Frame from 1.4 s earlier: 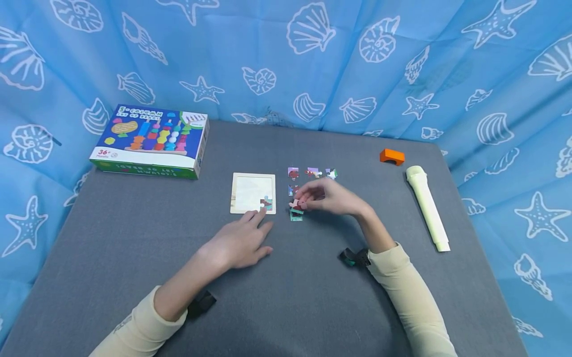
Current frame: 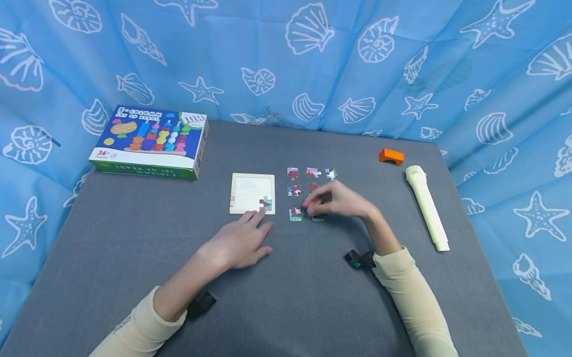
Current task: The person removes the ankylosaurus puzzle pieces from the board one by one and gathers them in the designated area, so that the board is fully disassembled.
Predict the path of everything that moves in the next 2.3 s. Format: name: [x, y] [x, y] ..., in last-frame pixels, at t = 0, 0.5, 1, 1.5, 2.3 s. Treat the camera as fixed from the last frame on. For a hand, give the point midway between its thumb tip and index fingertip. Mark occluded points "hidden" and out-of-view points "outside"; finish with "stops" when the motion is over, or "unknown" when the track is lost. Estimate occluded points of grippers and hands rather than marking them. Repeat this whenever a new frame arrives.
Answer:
red and teal corner puzzle piece: [265, 204] [265, 204] [266, 204] [265, 204] [299, 206]
right hand: [313, 210] [283, 205] [275, 199] [273, 200] [307, 207]

